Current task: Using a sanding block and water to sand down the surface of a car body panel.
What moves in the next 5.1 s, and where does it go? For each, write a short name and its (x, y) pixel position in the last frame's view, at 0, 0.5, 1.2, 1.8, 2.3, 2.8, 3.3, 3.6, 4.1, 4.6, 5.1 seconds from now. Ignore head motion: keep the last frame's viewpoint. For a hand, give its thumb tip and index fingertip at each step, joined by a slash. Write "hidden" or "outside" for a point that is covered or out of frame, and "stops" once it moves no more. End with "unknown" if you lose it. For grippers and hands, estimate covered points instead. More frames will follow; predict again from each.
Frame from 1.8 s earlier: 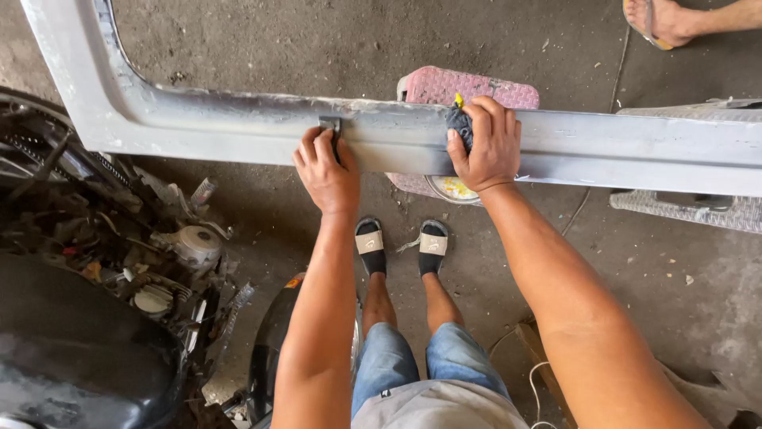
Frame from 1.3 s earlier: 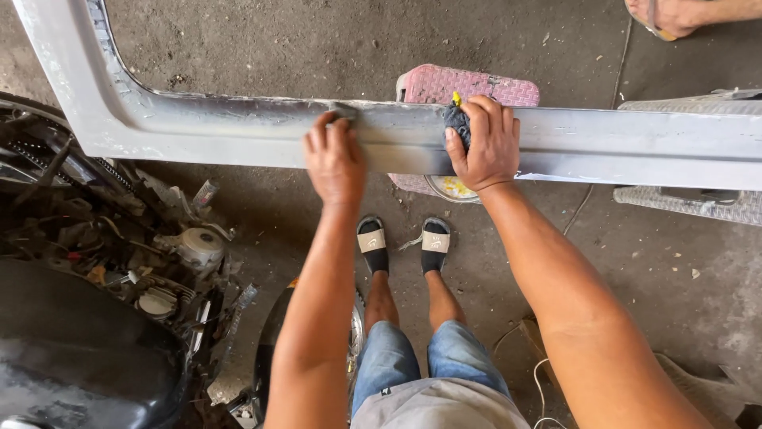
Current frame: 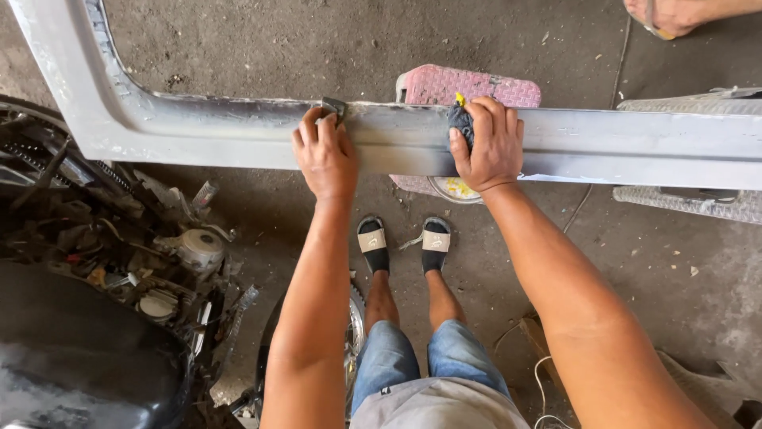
small dark sanding block: (332, 111) (352, 114) (434, 124) (370, 123) (359, 121) (346, 113) (360, 125) (435, 129) (433, 129) (430, 132) (417, 132)
left hand: (348, 125)/(345, 121) (353, 132)/(355, 122) (419, 140)/(427, 138) (361, 131)/(367, 134) (352, 137)/(360, 128) (347, 124)/(349, 121) (359, 136)/(365, 131) (424, 145)/(434, 141) (419, 148)/(431, 142) (413, 148)/(424, 139) (403, 147)/(414, 137)

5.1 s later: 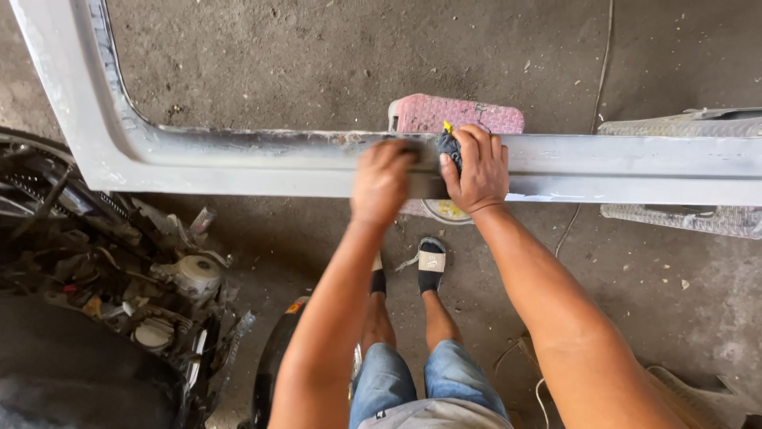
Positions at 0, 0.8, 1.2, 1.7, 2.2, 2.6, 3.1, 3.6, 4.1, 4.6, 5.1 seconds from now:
small dark sanding block: (411, 153) (426, 148) (352, 142) (345, 164) (325, 173) (339, 166) (351, 172) (431, 176) (429, 177) stops
left hand: (398, 167)/(408, 158) (417, 165)/(425, 149) (353, 157)/(351, 149) (349, 171)/(342, 168) (337, 183)/(328, 174) (342, 179)/(333, 168) (364, 199)/(347, 163) (419, 193)/(424, 176) stops

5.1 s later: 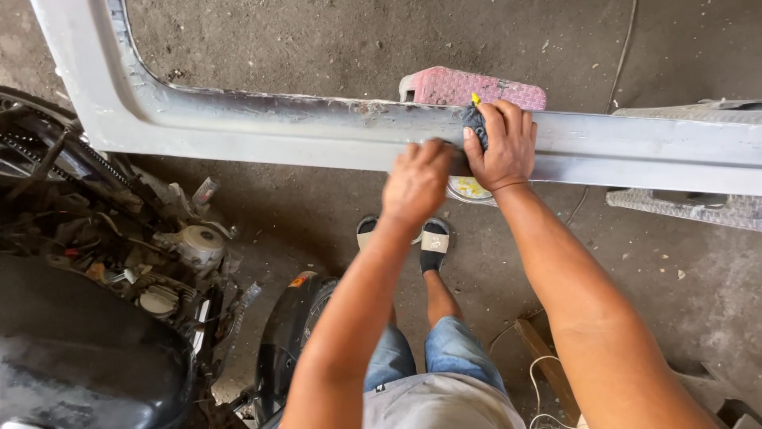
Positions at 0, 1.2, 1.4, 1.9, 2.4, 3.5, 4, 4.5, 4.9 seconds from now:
small dark sanding block: (446, 153) (434, 152) (440, 151) (428, 147) (449, 154) (448, 155) (457, 157) (448, 160) (415, 155)
gray and yellow wet rag: (475, 120) (528, 123) (528, 124) (500, 115) (489, 118) stops
left hand: (439, 168)/(446, 152) (432, 161)/(429, 153) (439, 166)/(441, 148) (421, 159)/(422, 144) (447, 159)/(446, 150) (441, 167)/(448, 152) (441, 180)/(452, 151) (442, 186)/(446, 156) (416, 178)/(419, 151)
right hand: (465, 130)/(481, 104) (517, 126)/(538, 112) (514, 128)/(537, 112) (490, 117)/(509, 102) (478, 120)/(497, 104) stops

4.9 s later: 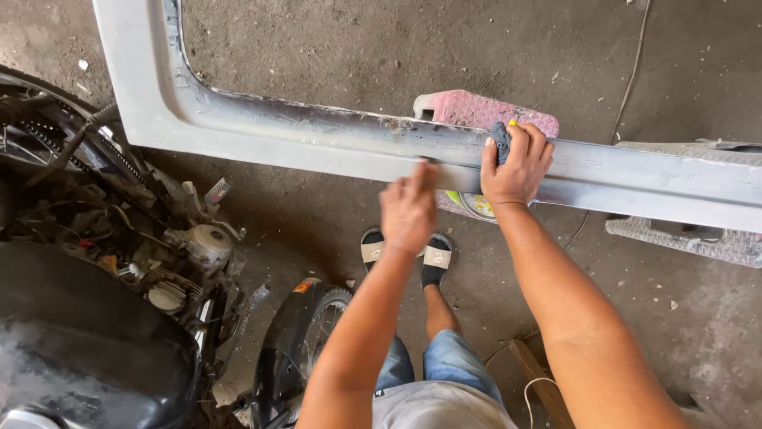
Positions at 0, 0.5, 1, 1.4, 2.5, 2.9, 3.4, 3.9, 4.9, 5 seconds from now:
small dark sanding block: (427, 167) (378, 165) (381, 149) (344, 149) (332, 136) (406, 149) (430, 154) (428, 154) (317, 140) (370, 148)
gray and yellow wet rag: (500, 141) (496, 143) (498, 138) (488, 143) (444, 135) (447, 135) stops
left hand: (426, 190)/(431, 164) (381, 194)/(378, 160) (383, 170)/(386, 153) (350, 168)/(354, 147) (325, 153)/(335, 134) (403, 170)/(410, 152) (416, 171)/(424, 157) (410, 171)/(418, 155) (315, 155)/(320, 137) (369, 169)/(374, 151)
right hand: (490, 142)/(509, 126) (488, 143)/(506, 128) (491, 161)/(506, 123) (485, 168)/(493, 132) (447, 160)/(449, 123) (445, 157)/(454, 122) stops

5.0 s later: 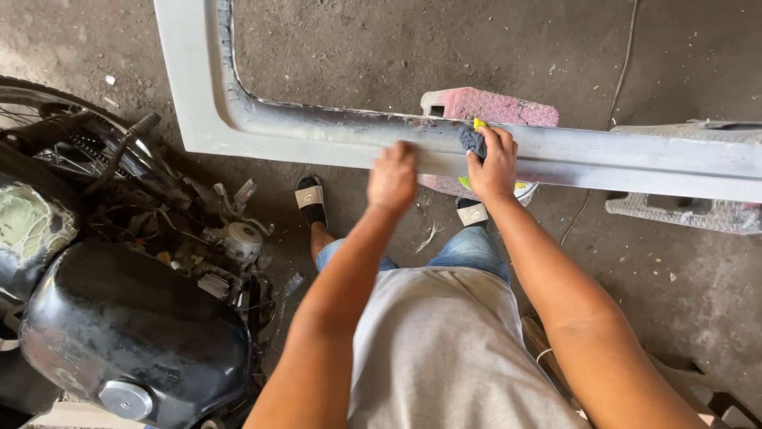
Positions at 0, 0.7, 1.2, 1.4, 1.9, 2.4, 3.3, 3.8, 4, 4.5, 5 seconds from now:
small dark sanding block: (405, 150) (457, 154) (427, 151) (411, 149) (434, 151) (457, 156) (430, 156) (382, 147) (464, 162) (444, 156) (328, 149)
gray and yellow wet rag: (473, 139) (471, 140) (472, 140) (473, 140) (472, 140) (478, 144) (495, 160) (497, 156) (497, 155) (495, 155) (474, 147)
left hand: (405, 167)/(408, 152) (453, 170)/(459, 156) (426, 170)/(430, 151) (400, 175)/(413, 144) (425, 179)/(430, 152) (442, 181)/(460, 151) (422, 179)/(433, 152) (383, 169)/(388, 143) (445, 186)/(466, 161) (427, 181)/(445, 150) (340, 169)/(330, 145)
right hand: (472, 154)/(479, 128) (470, 154)/(477, 128) (470, 154)/(479, 128) (470, 155)/(478, 128) (470, 156)/(478, 129) (473, 159)/(485, 132) (492, 167)/(511, 149) (491, 166)/(509, 143) (492, 165)/(509, 141) (489, 166)/(507, 141) (466, 154)/(481, 136)

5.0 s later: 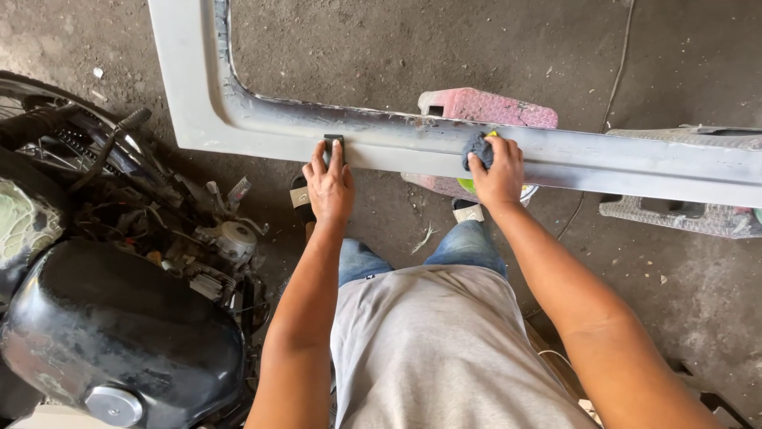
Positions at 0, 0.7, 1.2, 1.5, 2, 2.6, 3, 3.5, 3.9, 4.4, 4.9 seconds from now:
small dark sanding block: (333, 147) (262, 170) (299, 168) (349, 155) (440, 156) (468, 160) (445, 158) (435, 152) (434, 155) (422, 154) (449, 158)
gray and yellow wet rag: (480, 150) (215, 113) (304, 135) (386, 139) (471, 154) (508, 156) (531, 157) stops
left hand: (344, 168)/(335, 143) (274, 173)/(254, 157) (307, 180)/(293, 154) (350, 178)/(347, 151) (433, 176)/(440, 156) (446, 175)/(461, 155) (442, 168)/(455, 158) (418, 160)/(438, 151) (422, 164)/(432, 153) (406, 163)/(422, 156) (428, 166)/(450, 155)
right hand: (471, 157)/(487, 139) (239, 115)/(213, 107) (324, 147)/(305, 138) (405, 150)/(389, 138) (470, 172)/(481, 151) (508, 172)/(523, 155) (526, 169)/(547, 154) stops

